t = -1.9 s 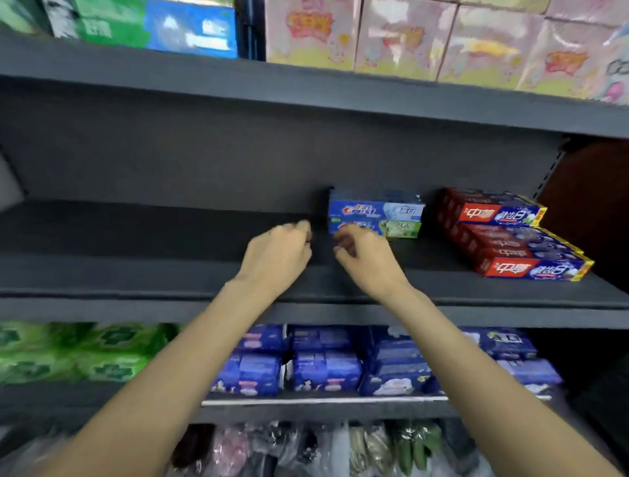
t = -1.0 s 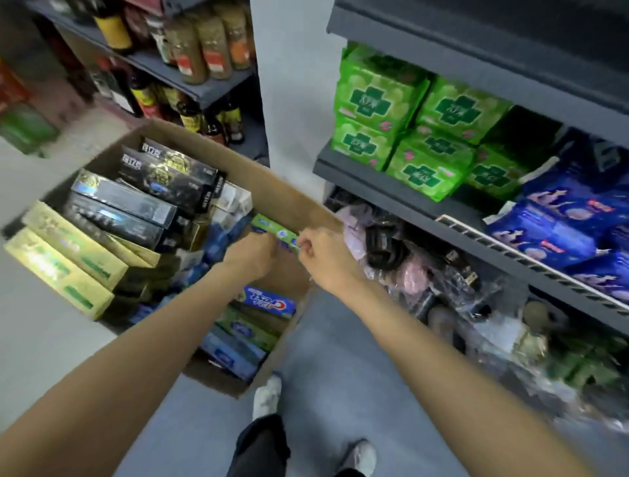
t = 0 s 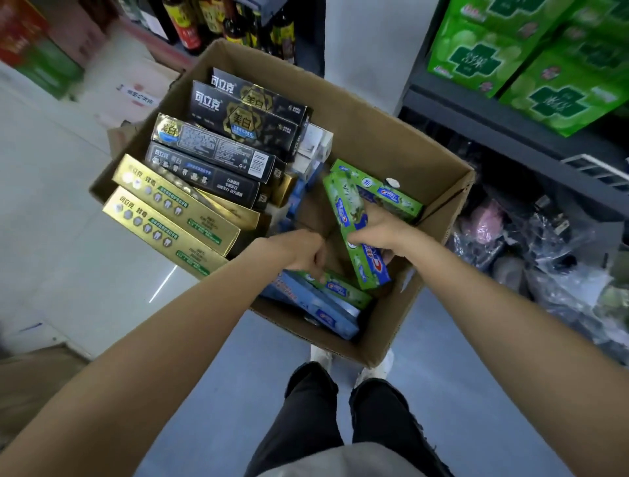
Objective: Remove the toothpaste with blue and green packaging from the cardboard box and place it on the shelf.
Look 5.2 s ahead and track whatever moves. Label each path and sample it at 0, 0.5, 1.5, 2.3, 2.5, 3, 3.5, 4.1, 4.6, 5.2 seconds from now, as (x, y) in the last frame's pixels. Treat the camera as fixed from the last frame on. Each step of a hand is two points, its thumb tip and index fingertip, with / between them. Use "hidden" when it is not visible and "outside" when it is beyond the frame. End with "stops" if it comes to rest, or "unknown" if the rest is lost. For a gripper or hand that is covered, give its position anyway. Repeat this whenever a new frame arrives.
green and blue Crest toothpaste box: (356, 229) (379, 191) outside hidden outside hidden outside outside outside outside
light blue Crest toothpaste box: (316, 298) (344, 252) outside outside outside outside outside outside hidden outside
left hand: (326, 284)/(318, 268) (330, 269)/(323, 249) outside unknown
right hand: (346, 240)/(351, 222) (373, 198)/(388, 190) outside outside outside unknown

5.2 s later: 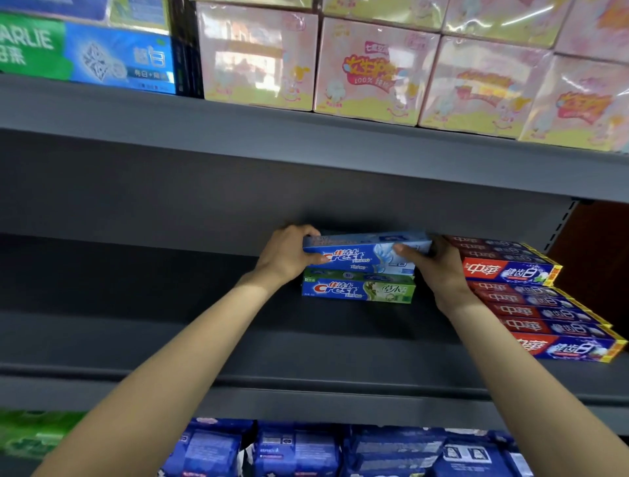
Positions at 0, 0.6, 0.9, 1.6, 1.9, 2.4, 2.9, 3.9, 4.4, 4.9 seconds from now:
light blue Crest toothpaste box: (366, 254) (357, 270) stops
green and blue Crest toothpaste box: hidden hidden hidden hidden hidden hidden outside hidden outside (367, 303)
light blue Crest toothpaste box: hidden hidden hidden hidden hidden hidden hidden outside outside (330, 295)
left hand: (327, 256)/(319, 234) (314, 261)/(313, 241) (293, 270)/(291, 259) outside outside unknown
right hand: (394, 245)/(405, 238) (387, 278)/(397, 252) (342, 281)/(336, 268) outside outside unknown

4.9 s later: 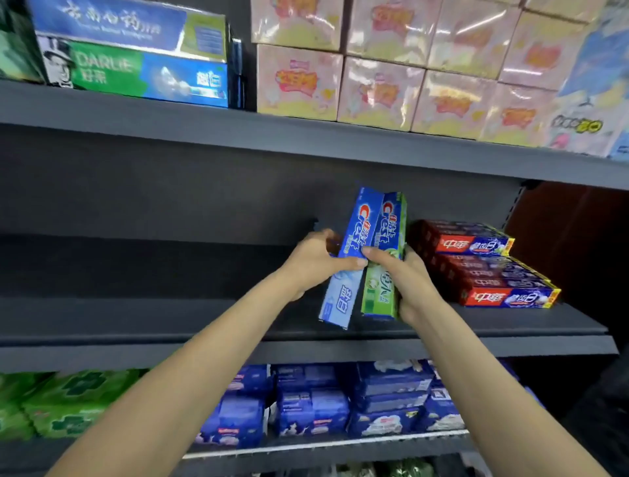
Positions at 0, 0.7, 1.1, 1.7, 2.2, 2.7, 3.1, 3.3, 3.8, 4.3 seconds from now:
green and blue Crest toothpaste box: (384, 256) (423, 244) (435, 239) (430, 248) (416, 244) (411, 234) (422, 232) (411, 238) (372, 241) (377, 249)
light blue Crest toothpaste box: (352, 258) (344, 245) (375, 245) (384, 251) (368, 236) (378, 262) (376, 274) (376, 274) (367, 275) (367, 275)
left hand: (366, 263)/(350, 247) (334, 271)/(342, 224) (377, 253)/(361, 239) (375, 231)/(393, 258) (364, 229)/(358, 224) (368, 255)/(363, 235) (367, 270)/(361, 247) (367, 260)/(360, 244) (338, 244)/(337, 222) (334, 254)/(334, 230)
right hand: (361, 250)/(369, 242) (396, 240)/(401, 234) (412, 229)/(400, 225) (403, 235)/(391, 235) (382, 261)/(385, 237) (396, 264)/(393, 224) (404, 233)/(402, 223) (394, 237)/(393, 224) (370, 248)/(355, 224) (368, 252)/(358, 233)

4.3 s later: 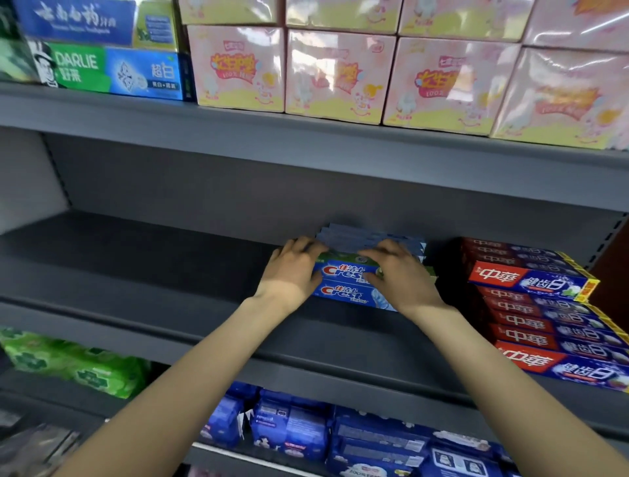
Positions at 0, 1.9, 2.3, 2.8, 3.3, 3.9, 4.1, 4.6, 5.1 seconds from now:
green and blue Crest toothpaste box: hidden outside outside outside outside (111, 340) (208, 309) (370, 286) (442, 292)
light blue Crest toothpaste box: hidden outside outside outside outside outside (72, 312) (245, 294) (331, 302)
left hand: (320, 266)/(327, 239) outside unknown
right hand: (363, 270)/(358, 245) outside outside outside outside (113, 317)/(129, 309) (206, 294)/(270, 254) (367, 262)/(371, 248) (446, 249)/(429, 255)

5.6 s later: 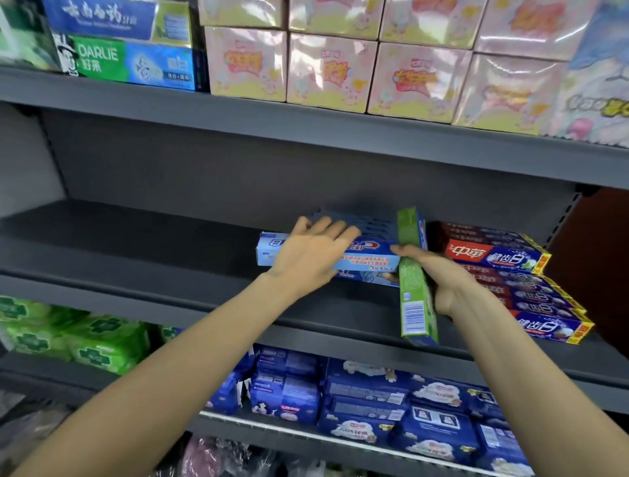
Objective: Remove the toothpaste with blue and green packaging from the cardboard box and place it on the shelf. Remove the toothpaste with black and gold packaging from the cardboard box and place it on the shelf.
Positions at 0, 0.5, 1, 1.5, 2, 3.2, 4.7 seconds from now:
green and blue Crest toothpaste box: (417, 276) (432, 265) (393, 246) (384, 252) (403, 253) (366, 258) hidden
light blue Crest toothpaste box: (329, 254) (366, 247) (357, 253) (359, 269) (363, 280) (355, 282) (355, 282)
left hand: (325, 271)/(346, 234) (345, 273)/(335, 252) (357, 224)/(353, 217) (330, 254)/(328, 211) (336, 265)/(338, 249) (281, 248)/(290, 240) outside
right hand: (385, 252)/(386, 254) (411, 243)/(420, 236) (365, 237)/(370, 216) (370, 277)/(374, 224) (385, 220)/(398, 216) (330, 253)/(315, 230) outside

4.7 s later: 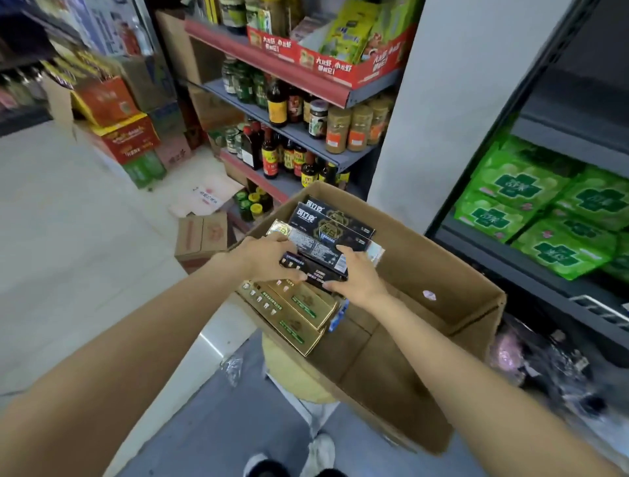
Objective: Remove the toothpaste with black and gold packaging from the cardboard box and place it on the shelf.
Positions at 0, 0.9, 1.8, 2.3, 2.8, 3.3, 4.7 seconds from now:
gold toothpaste box: (300, 283) (296, 248) outside outside outside outside outside
black toothpaste box: (310, 247) (346, 207) outside outside outside outside outside
left hand: (304, 274)/(299, 247) (300, 242)/(283, 240) outside outside outside outside outside
right hand: (322, 283)/(338, 246) (373, 233)/(380, 237) outside outside outside outside outside

